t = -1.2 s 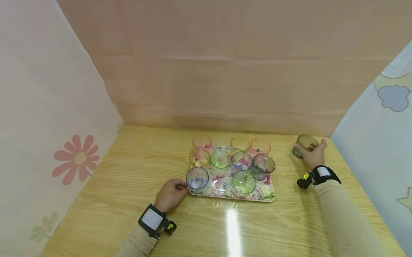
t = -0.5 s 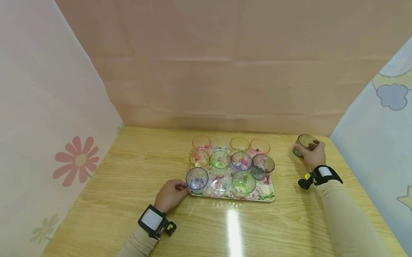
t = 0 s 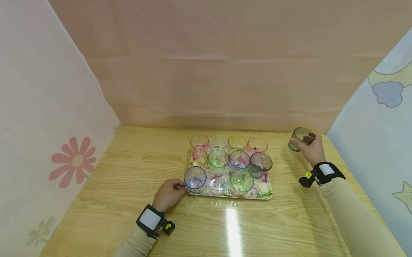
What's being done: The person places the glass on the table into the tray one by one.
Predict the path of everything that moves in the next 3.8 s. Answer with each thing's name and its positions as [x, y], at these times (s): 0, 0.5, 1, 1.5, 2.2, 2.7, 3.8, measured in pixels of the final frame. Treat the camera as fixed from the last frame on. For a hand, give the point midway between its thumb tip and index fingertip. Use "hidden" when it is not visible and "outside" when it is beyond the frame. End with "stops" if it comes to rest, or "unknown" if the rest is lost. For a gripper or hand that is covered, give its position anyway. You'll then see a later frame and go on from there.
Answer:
smoky gray glass: [301, 139] [295, 139] [289, 150] [276, 168] [269, 182] [267, 184] [265, 184]
right hand: [309, 136] [303, 137] [295, 150] [279, 168] [272, 184] [270, 188] [268, 187]

